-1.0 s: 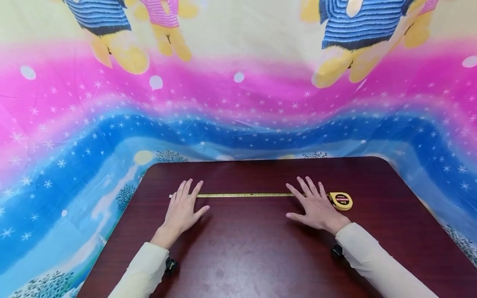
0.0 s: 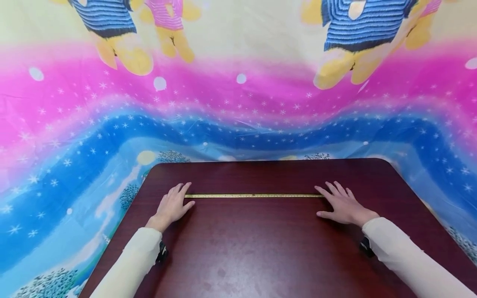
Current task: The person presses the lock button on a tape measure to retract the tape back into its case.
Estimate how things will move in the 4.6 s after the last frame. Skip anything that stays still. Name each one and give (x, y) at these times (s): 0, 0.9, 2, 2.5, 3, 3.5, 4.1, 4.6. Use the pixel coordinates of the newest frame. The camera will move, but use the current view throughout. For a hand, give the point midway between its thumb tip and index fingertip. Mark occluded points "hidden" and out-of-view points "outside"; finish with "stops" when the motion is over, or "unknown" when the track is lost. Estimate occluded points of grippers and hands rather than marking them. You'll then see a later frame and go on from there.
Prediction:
left hand: (193, 193) (182, 199) (175, 200) (177, 198) (178, 197) (175, 197) stops
right hand: (318, 201) (336, 202) (337, 201) (341, 201) stops

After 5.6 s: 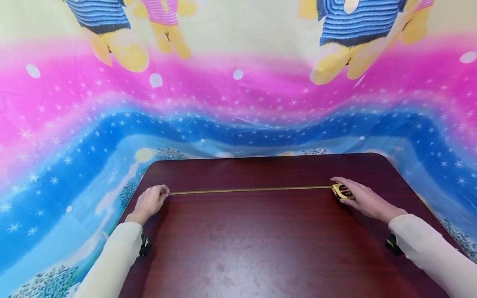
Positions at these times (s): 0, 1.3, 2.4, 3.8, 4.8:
yellow tape measure: (342, 191) (339, 195) (332, 196) (321, 198) (312, 197)
left hand: (169, 194) (170, 195) (172, 195) (177, 198) (180, 197)
right hand: (339, 191) (336, 197) (330, 198) (318, 200) (310, 199)

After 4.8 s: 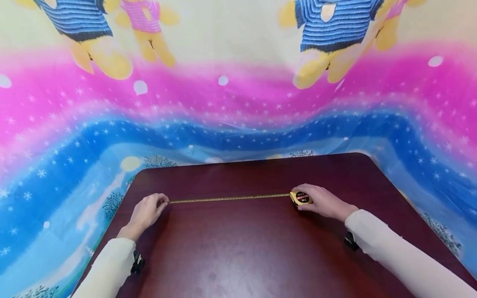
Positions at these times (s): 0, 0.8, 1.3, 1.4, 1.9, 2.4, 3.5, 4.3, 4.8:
yellow tape measure: (300, 198) (296, 197) (294, 197) (295, 197) (291, 196) (288, 198) (283, 199) (278, 197) (274, 197)
left hand: (168, 204) (168, 204) (170, 205) (169, 205) (168, 206) (170, 207) (174, 206) (179, 204) (185, 202)

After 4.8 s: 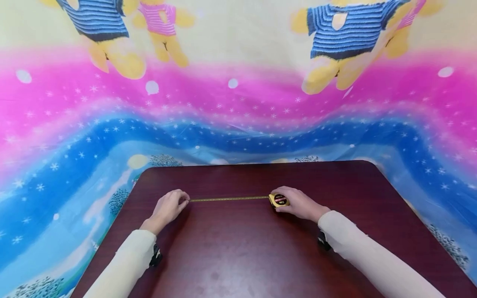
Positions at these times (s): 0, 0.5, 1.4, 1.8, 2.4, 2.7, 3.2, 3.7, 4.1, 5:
yellow tape measure: (279, 200) (277, 199) (270, 200) (269, 200) (268, 201) (267, 200) (266, 200) (265, 200) (267, 201) (263, 202)
left hand: (190, 202) (194, 203) (199, 203) (201, 203) (205, 203) (209, 202) (214, 201) (220, 201) (226, 202) (232, 203)
right hand: (276, 202) (274, 201) (268, 202) (266, 202) (266, 203) (265, 202) (263, 201) (262, 201) stops

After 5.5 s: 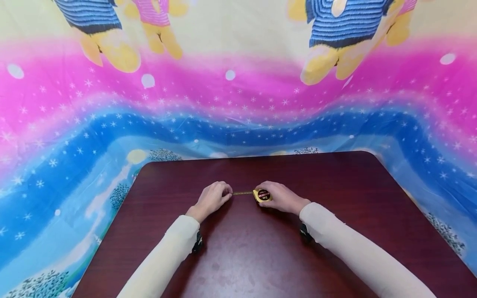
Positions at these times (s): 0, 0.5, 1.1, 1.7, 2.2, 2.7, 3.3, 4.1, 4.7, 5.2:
yellow tape measure: (262, 195) (262, 196) (260, 197) (258, 200) (255, 200) (254, 200) (254, 198) (263, 195) (270, 192) (278, 190)
left hand: (234, 195) (237, 195) (240, 196) (245, 197) (248, 197) (248, 197) (247, 194) (242, 196) (234, 197) (231, 199)
right hand: (259, 197) (259, 198) (257, 199) (255, 201) (252, 202) (251, 202) (251, 200) (260, 196) (267, 193) (276, 191)

